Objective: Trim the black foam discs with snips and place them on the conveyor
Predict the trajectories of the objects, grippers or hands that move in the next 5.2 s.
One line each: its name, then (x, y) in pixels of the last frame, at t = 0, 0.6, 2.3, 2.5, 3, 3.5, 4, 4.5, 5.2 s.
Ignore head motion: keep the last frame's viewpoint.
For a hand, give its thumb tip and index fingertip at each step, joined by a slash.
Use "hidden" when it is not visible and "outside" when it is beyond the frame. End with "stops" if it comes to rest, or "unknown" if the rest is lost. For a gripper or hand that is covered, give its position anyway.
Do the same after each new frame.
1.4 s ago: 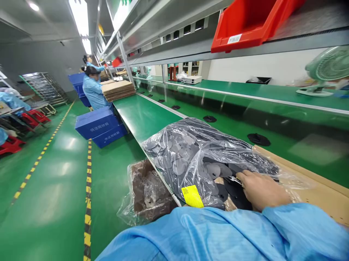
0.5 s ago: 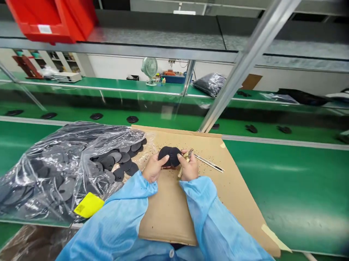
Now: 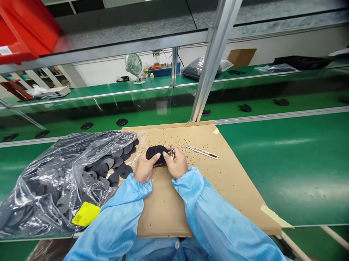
metal snips with cream handles: (172, 152) (173, 152) (183, 150) (183, 150) (187, 152) (180, 149) (177, 150) (139, 144) (167, 135)
stack of black foam discs: (157, 154) (157, 157) (148, 132) (154, 115) (152, 119) stops
stack of black foam discs: (206, 112) (206, 112) (206, 112) (206, 112) (191, 112) (172, 111) (134, 157) (141, 183) (140, 167)
left hand: (160, 155)/(159, 149) (161, 158)/(161, 153) (154, 131)/(150, 124) (162, 118)/(160, 111) unknown
right hand: (165, 152)/(166, 149) (161, 157)/(166, 154) (177, 146)/(177, 149) (177, 146)/(178, 150) (179, 150)/(180, 149) (174, 146)/(177, 143) (170, 148)/(173, 143) (136, 149)/(138, 146) (155, 137)/(160, 137)

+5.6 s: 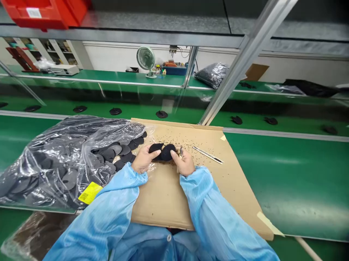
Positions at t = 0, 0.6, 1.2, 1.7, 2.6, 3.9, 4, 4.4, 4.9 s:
metal snips with cream handles: (182, 152) (175, 156) (176, 158) (174, 161) (167, 156) (174, 153) (174, 155) (172, 159) (163, 159)
stack of black foam discs: (159, 152) (169, 153) (170, 153) (171, 153) (168, 150) (165, 149) (165, 148) (163, 152) (163, 154)
left hand: (162, 151)/(161, 145) (165, 156)/(164, 151) (166, 157)/(164, 153) (163, 153)/(165, 150) (162, 150)/(159, 146) (157, 147)/(155, 143) (156, 145)/(155, 143) (155, 143)/(155, 144) (157, 147)/(157, 146)
right hand: (172, 152)/(172, 153) (167, 155)/(168, 155) (165, 156)/(168, 158) (168, 158)/(164, 156) (167, 160)/(166, 156) (169, 153)/(173, 143) (166, 156)/(171, 146) (163, 161)/(165, 153) (159, 163)/(161, 157)

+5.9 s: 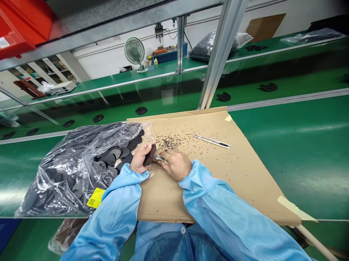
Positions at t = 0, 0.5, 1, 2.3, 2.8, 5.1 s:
metal snips with cream handles: (161, 159) (162, 157) (178, 147) (183, 144) (195, 136) (214, 132)
stack of black foam discs: (150, 154) (149, 152) (135, 149) (152, 141) (158, 106) hidden
stack of black foam discs: (224, 96) (224, 96) (224, 96) (224, 96) (224, 96) (249, 80)
left hand: (153, 144)/(153, 143) (152, 143)/(153, 143) (143, 144)/(143, 147) (153, 140)/(149, 134) (161, 109)/(159, 105) (182, 90)/(177, 91)
right hand: (159, 161)/(160, 157) (160, 158)/(159, 158) (179, 135)/(171, 140) (180, 134)/(178, 137) (190, 132)/(187, 133) (206, 128)/(207, 126)

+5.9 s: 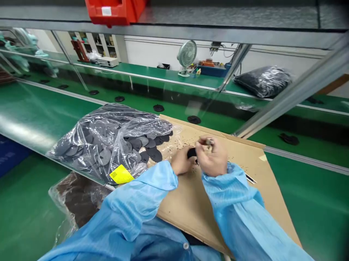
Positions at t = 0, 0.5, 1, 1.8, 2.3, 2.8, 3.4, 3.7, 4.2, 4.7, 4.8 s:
metal snips with cream handles: (208, 145) (140, 138) (204, 145) (210, 159) (208, 163) (221, 160) (210, 160) stops
stack of black foam discs: hidden hidden (184, 144) (210, 153) (206, 154) (209, 151) (213, 154) stops
right hand: (195, 144)/(196, 139) (142, 143)/(141, 137) (194, 142)/(195, 139) (203, 156)/(204, 152) (201, 162)/(198, 153) (213, 153)/(212, 156) (203, 156)/(203, 159) (203, 156)/(203, 159) (199, 156)/(201, 152) stops

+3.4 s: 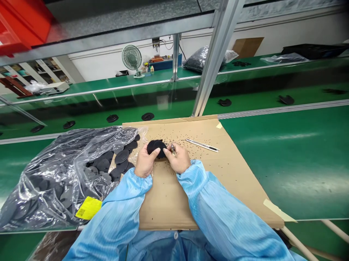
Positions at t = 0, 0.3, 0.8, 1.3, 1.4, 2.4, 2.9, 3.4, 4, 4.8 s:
metal snips with cream handles: (173, 149) (173, 149) (171, 150) (172, 149) (170, 149) (165, 151) stops
stack of black foam discs: (156, 149) (155, 149) (156, 150) (156, 149) (155, 149) (148, 144) stops
left hand: (159, 148)/(155, 142) (160, 149)/(155, 143) (160, 151)/(158, 146) (158, 148)/(157, 144) (156, 146)/(156, 144) (147, 141)/(148, 142) stops
right hand: (165, 149)/(168, 151) (165, 149)/(167, 151) (161, 151)/(164, 146) (161, 151)/(162, 147) (160, 152)/(161, 147) (158, 154)/(163, 145) (160, 154)/(160, 144) (165, 154)/(162, 145) (162, 154)/(160, 148) (162, 156)/(159, 153)

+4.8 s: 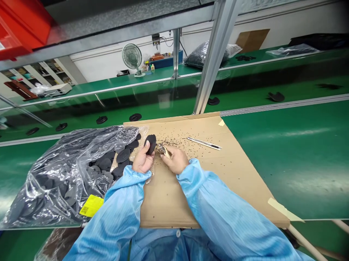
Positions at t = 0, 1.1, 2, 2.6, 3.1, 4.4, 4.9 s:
metal snips with cream handles: (164, 151) (163, 154) (164, 159) (165, 153) (166, 149) (179, 146) (187, 147)
stack of black foam discs: (150, 144) (146, 149) (152, 154) (145, 151) (136, 150) (159, 106) (174, 106)
left hand: (149, 142)/(149, 140) (148, 143)/(150, 141) (153, 145)/(153, 144) (148, 145)/(151, 144) (148, 147)/(146, 148) (156, 115)/(156, 106) (193, 105)/(191, 102)
right hand: (163, 155)/(160, 152) (161, 158)/(158, 149) (165, 162)/(160, 159) (164, 157)/(159, 154) (165, 153)/(162, 146) (175, 145)/(176, 139) (183, 143)/(182, 141)

